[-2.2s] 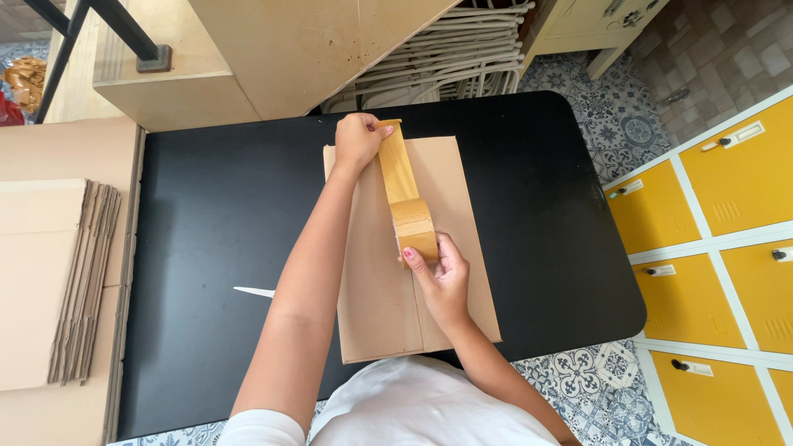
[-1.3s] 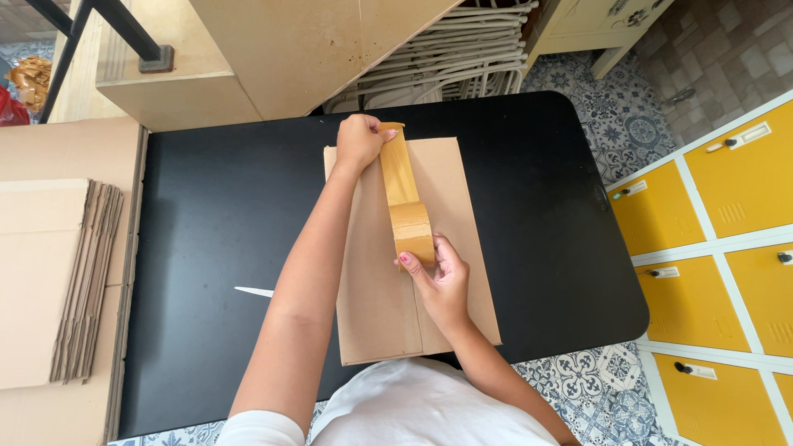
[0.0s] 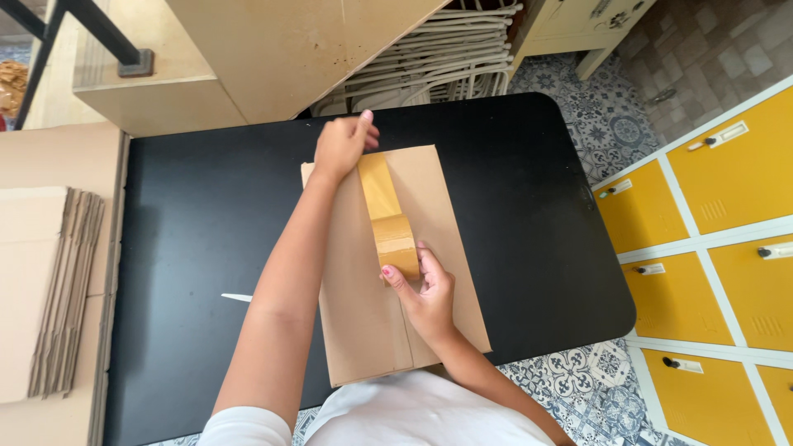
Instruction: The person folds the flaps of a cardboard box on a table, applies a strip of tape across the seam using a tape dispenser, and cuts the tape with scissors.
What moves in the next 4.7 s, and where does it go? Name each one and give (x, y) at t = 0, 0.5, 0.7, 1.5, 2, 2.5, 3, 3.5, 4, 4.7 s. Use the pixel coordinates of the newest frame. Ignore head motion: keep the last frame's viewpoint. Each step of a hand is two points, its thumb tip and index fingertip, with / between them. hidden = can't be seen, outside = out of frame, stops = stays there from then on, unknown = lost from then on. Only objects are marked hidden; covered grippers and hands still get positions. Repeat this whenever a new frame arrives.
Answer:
brown cardboard box: (394, 263) (392, 268) (393, 267) (391, 275) (389, 256) (386, 250) (383, 239) (377, 225) (381, 226) (386, 226)
roll of brown packing tape: (396, 249) (395, 254) (393, 253) (392, 250) (390, 250) (401, 295) (409, 339) (408, 361) (410, 361) (405, 367)
left hand: (370, 111)/(379, 138) (381, 144)/(381, 144) (383, 176)/(398, 159) (347, 259)/(335, 215) (408, 365)/(367, 301) (407, 357)/(377, 298) (395, 343)/(374, 286) (390, 324)/(360, 267) (386, 328)/(361, 269) (381, 331)/(339, 276)
right hand: (384, 266)/(392, 255) (384, 267)/(393, 264) (383, 266)/(395, 262) (384, 263)/(390, 263) (386, 256)/(387, 258) (401, 290)/(402, 301) (402, 338)/(409, 347) (401, 356)/(405, 361) (403, 357)/(409, 364) (395, 361)/(403, 370)

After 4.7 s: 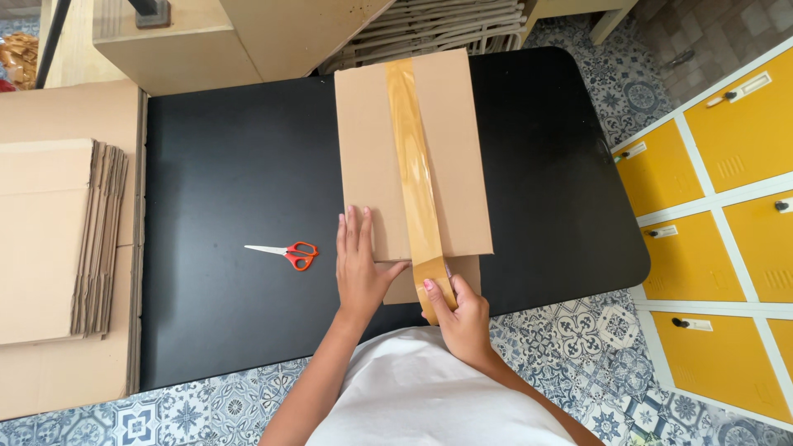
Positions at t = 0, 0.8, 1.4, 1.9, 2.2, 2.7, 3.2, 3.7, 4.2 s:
brown cardboard box: (413, 161) (458, 156) (468, 156) (472, 158) (479, 159) (479, 159) (468, 167) (463, 178) (463, 179)
roll of brown packing tape: (435, 290) (476, 278) (489, 280) (492, 283) (494, 283) (497, 283) (491, 286) (490, 294) (434, 309)
left hand: (408, 264)/(369, 208) (446, 250)/(417, 211) (454, 251)/(426, 214) (459, 254)/(429, 215) (463, 252)/(439, 212) (491, 246)/(507, 221) (472, 116)/(485, 89) (458, 76)/(448, 85) (419, 157)/(378, 121)
right hand: (426, 283)/(433, 294) (475, 263)/(473, 283) (490, 264)/(486, 283) (491, 268)/(489, 284) (493, 267)/(489, 283) (498, 264)/(494, 282) (491, 275)/(493, 292) (491, 284)/(494, 293) (510, 261)/(504, 269)

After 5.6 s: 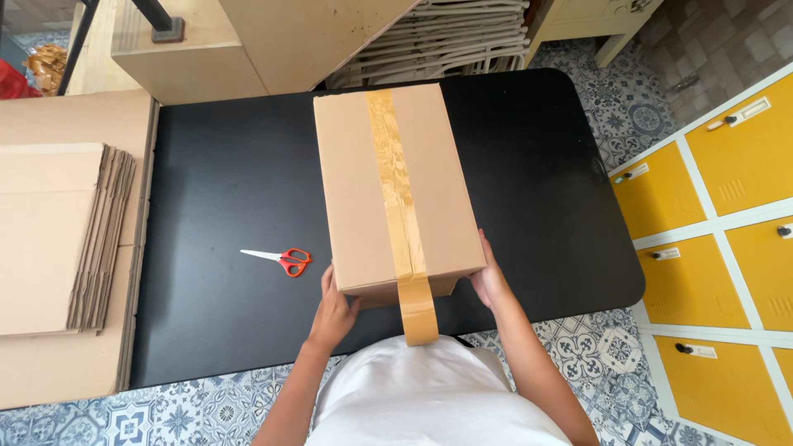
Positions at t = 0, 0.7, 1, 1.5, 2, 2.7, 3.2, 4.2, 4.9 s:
orange-handled scissors: (281, 258) (281, 258) (275, 261) (227, 271) (280, 254) (368, 317) (453, 415) (420, 276) (406, 266)
left hand: (362, 299)/(340, 262) (301, 288)/(287, 261) (308, 283)/(289, 273) (247, 279)/(249, 284) (349, 282)/(343, 275) (407, 389)/(396, 330) (419, 363)/(430, 353) (433, 336)/(418, 319) (425, 326)/(422, 331)
right hand: (480, 231)/(459, 231) (491, 237)/(475, 235) (489, 249)/(479, 242) (486, 248)/(478, 235) (363, 264)/(347, 250) (393, 299)/(408, 303) (446, 343)/(423, 326) (414, 265)/(405, 216) (404, 254)/(399, 219)

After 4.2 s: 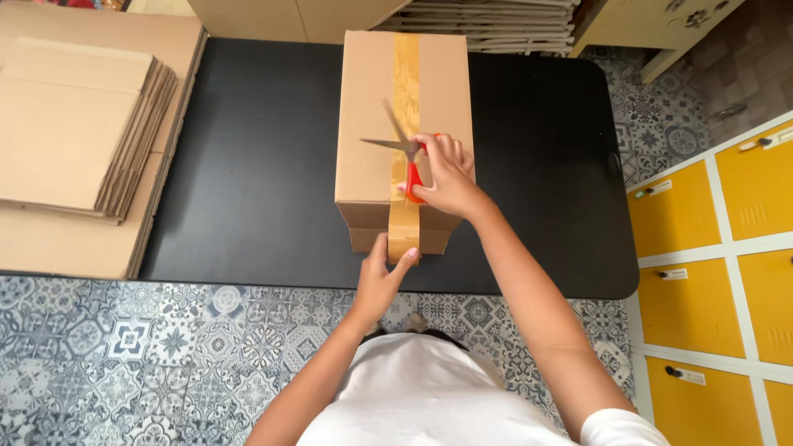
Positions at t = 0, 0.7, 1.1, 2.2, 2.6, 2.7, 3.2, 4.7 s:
brown cardboard box: (404, 128) (403, 137) (404, 152) stops
roll of brown packing tape: (404, 243) (403, 248) (403, 265) (401, 266) (402, 262) (402, 263) (401, 266) (398, 278)
orange-handled scissors: (409, 150) (403, 157) (406, 170) (441, 178) (464, 252) (463, 253) (443, 248) (436, 258)
left hand: (418, 249)/(407, 238) (413, 245)/(410, 253) (410, 258)/(409, 265) (406, 260)/(396, 254) (406, 258)/(394, 246) (404, 259)/(394, 247) (406, 260)/(402, 254) (398, 266)/(390, 254)
right hand: (413, 189)/(413, 142) (406, 184)/(407, 151) (412, 199)/(411, 162) (437, 212)/(449, 171) (483, 276)/(472, 247) (481, 275)/(475, 245) (456, 270)/(466, 218) (455, 272)/(462, 217)

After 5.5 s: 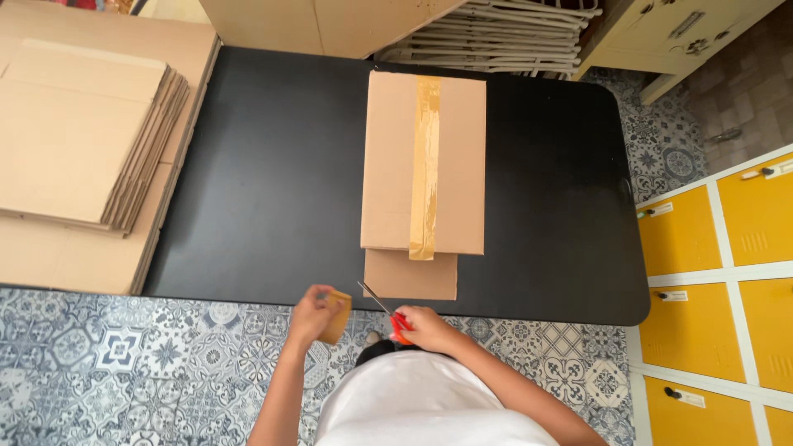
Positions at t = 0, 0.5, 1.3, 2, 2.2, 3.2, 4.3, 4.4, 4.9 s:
brown cardboard box: (424, 171) (424, 171) (424, 171) (424, 169) (424, 164) (433, 172) (429, 187) (405, 180) (405, 174)
roll of brown packing tape: (332, 316) (277, 229) (283, 232) stops
orange-handled scissors: (389, 313) (324, 243) (321, 223) stops
left hand: (344, 304)/(334, 293) (301, 237)/(296, 219) (325, 240)/(311, 216) (409, 255)/(357, 219) (418, 239)/(352, 217) (439, 241)/(354, 231) (450, 247)/(432, 202) (473, 259)/(493, 216) (484, 269)/(493, 255)
right hand: (399, 337)/(393, 318) (322, 261)/(333, 247) (366, 315)/(366, 294) (442, 242)/(487, 226) (443, 231)/(487, 224) (440, 232)/(492, 229) (547, 221)/(512, 232) (522, 239)/(488, 240) (432, 270)/(392, 265)

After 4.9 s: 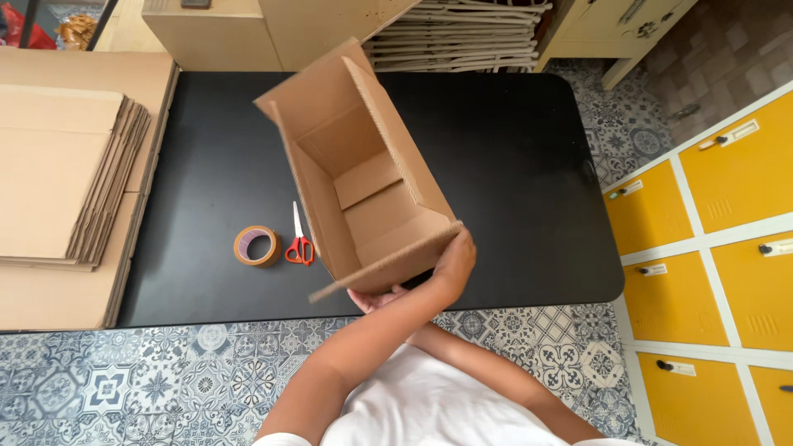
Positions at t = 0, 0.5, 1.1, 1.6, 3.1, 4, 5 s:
brown cardboard box: (359, 176) (369, 172) (369, 172) (370, 194) (384, 193) (395, 198) (383, 204)
left hand: (455, 262)/(463, 248) (455, 286)/(473, 273) (342, 264)/(307, 216) (290, 253)/(306, 261) (342, 262)/(314, 256) (340, 279)/(336, 235) (367, 274)/(357, 240)
right hand: (408, 269)/(367, 269) (436, 276)/(418, 279) (391, 239)/(432, 190) (472, 238)/(458, 241) (448, 155)/(467, 117) (385, 198)/(378, 174) (401, 261)/(395, 232)

